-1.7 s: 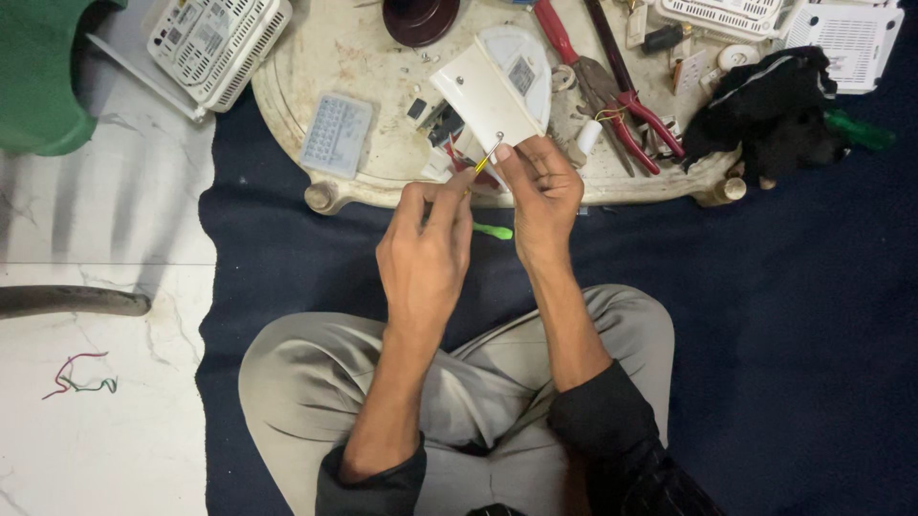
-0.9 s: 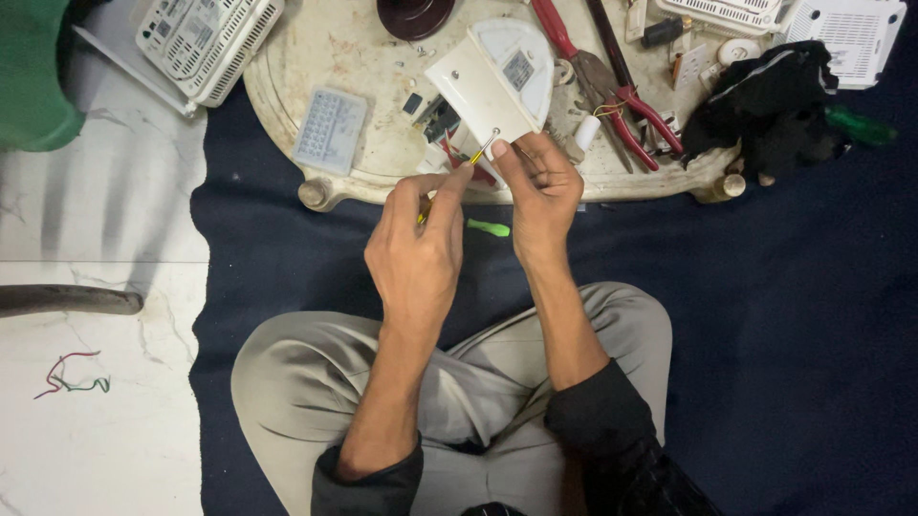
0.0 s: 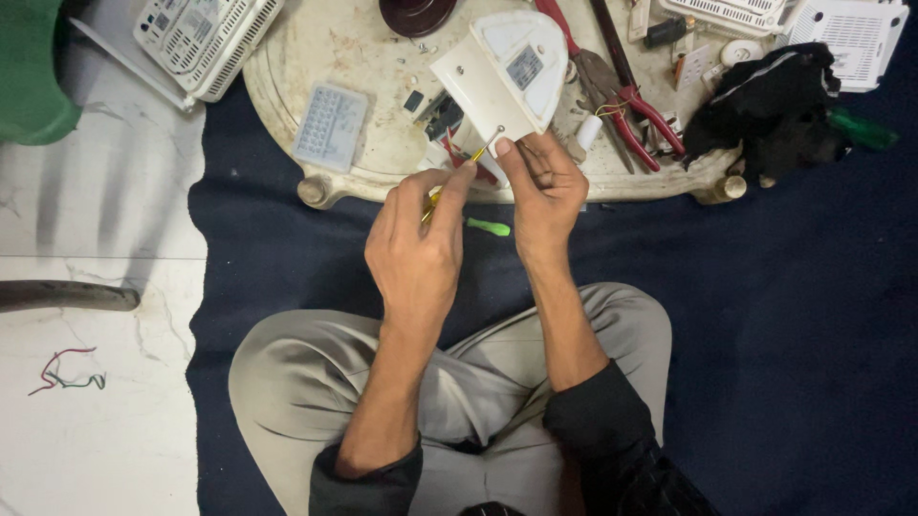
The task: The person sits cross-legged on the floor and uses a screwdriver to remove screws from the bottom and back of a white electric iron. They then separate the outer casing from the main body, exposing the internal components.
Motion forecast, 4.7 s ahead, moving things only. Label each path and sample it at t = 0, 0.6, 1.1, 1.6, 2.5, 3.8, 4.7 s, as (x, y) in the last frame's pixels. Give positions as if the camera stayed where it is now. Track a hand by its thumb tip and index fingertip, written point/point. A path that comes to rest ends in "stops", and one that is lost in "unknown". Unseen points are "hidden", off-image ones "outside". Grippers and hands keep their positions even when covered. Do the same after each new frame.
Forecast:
left hand: (453, 204)/(467, 164) (478, 189)/(465, 155) (473, 184)/(459, 163) (475, 185)/(459, 164) (475, 184)/(462, 163) (464, 175)/(465, 188) (470, 173)/(483, 191)

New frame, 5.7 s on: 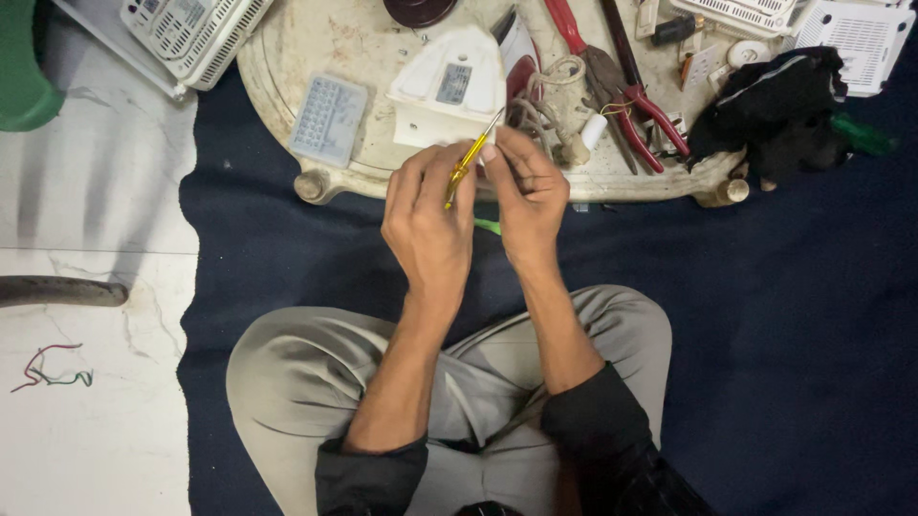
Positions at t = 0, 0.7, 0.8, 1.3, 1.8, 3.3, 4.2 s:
yellow-handled screwdriver: (466, 162) (452, 159) (444, 154) (435, 163) (447, 168) (449, 143) (458, 172)
white plastic iron back cover: (448, 93) (444, 82) (439, 84) (442, 85) (449, 79) (431, 101) (456, 112)
left hand: (468, 168)/(460, 142) (468, 161)/(444, 145) (459, 163)/(440, 149) (458, 169)/(448, 142) (465, 166)/(445, 148) (462, 153)/(443, 138) (463, 187)/(448, 162)
right hand: (490, 156)/(493, 130) (473, 175)/(475, 136) (464, 181)/(476, 134) (469, 184)/(477, 153) (476, 178)/(481, 158) (491, 156)/(483, 150) (518, 141)/(509, 138)

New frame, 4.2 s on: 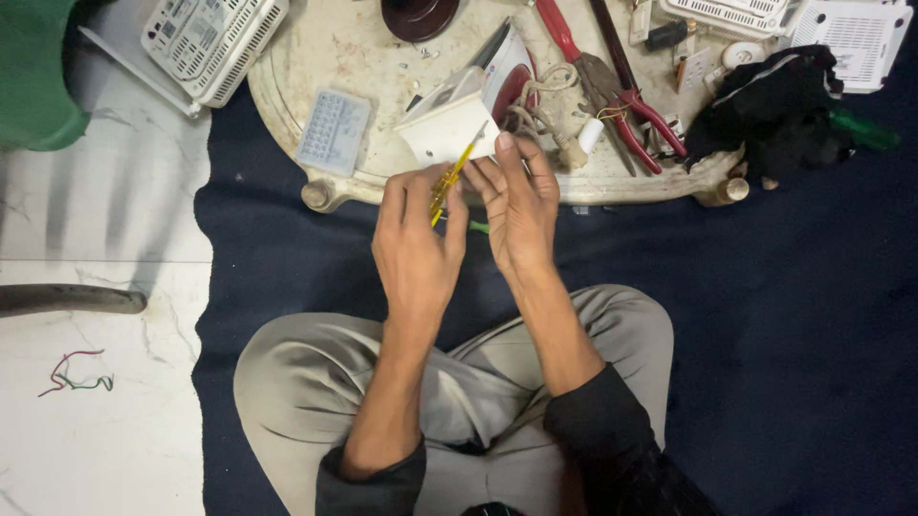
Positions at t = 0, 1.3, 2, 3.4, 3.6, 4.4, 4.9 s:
yellow-handled screwdriver: (450, 176) (475, 167) (476, 168) (479, 172) (456, 173) (460, 148) (423, 165)
white plastic iron back cover: (449, 120) (476, 99) (470, 91) (469, 111) (466, 105) (430, 112) (448, 125)
left hand: (455, 190)/(441, 167) (471, 197)/(460, 164) (471, 184)/(460, 185) (479, 189)/(469, 197) (467, 177)/(451, 166) (471, 160)/(447, 151) (459, 175)/(441, 170)
right hand: (509, 146)/(501, 143) (527, 140)/(519, 135) (526, 141)/(518, 137) (524, 142)/(522, 148) (520, 147)/(519, 152) (486, 155)/(489, 164) (497, 148)/(497, 156)

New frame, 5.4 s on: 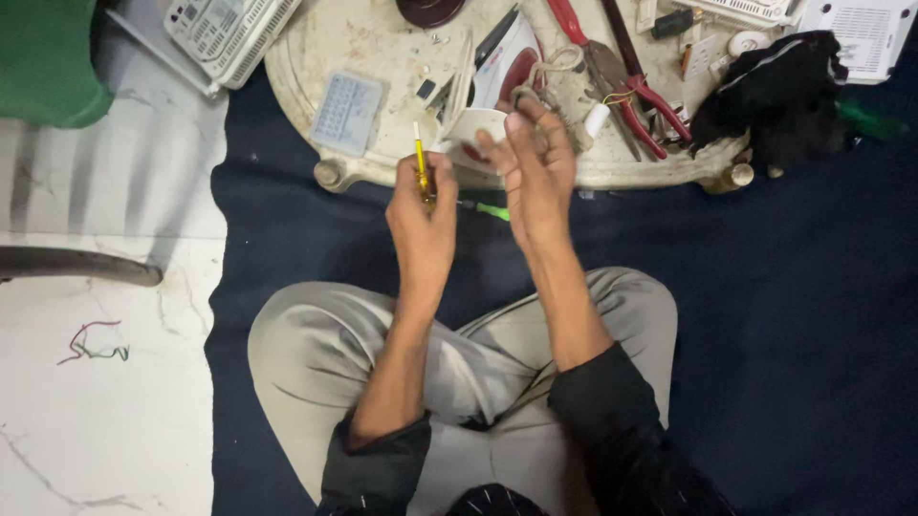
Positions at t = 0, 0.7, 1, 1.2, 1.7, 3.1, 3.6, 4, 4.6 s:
yellow-handled screwdriver: (422, 166) (462, 217) (451, 206) (434, 197) (469, 155) (507, 154) (497, 170) (491, 170) (503, 176)
white plastic iron back cover: (470, 109) (480, 136) (488, 126) (490, 118) (507, 93) (641, 52) (629, 57) (610, 56) (622, 52)
left hand: (446, 167)/(440, 167) (465, 238)/(456, 229) (455, 218)/(446, 218) (442, 202)/(433, 209) (466, 196)/(462, 136) (517, 183)/(546, 111) (496, 195)/(536, 123) (490, 202)/(524, 121) (506, 205)/(528, 132)
right hand: (516, 123)/(520, 100) (512, 125)/(522, 104) (528, 122)/(536, 97) (533, 120)/(525, 102) (536, 117)/(535, 91) (617, 117)/(588, 87) (585, 140)/(562, 105) (553, 135)/(544, 103) (568, 128)/(551, 88)

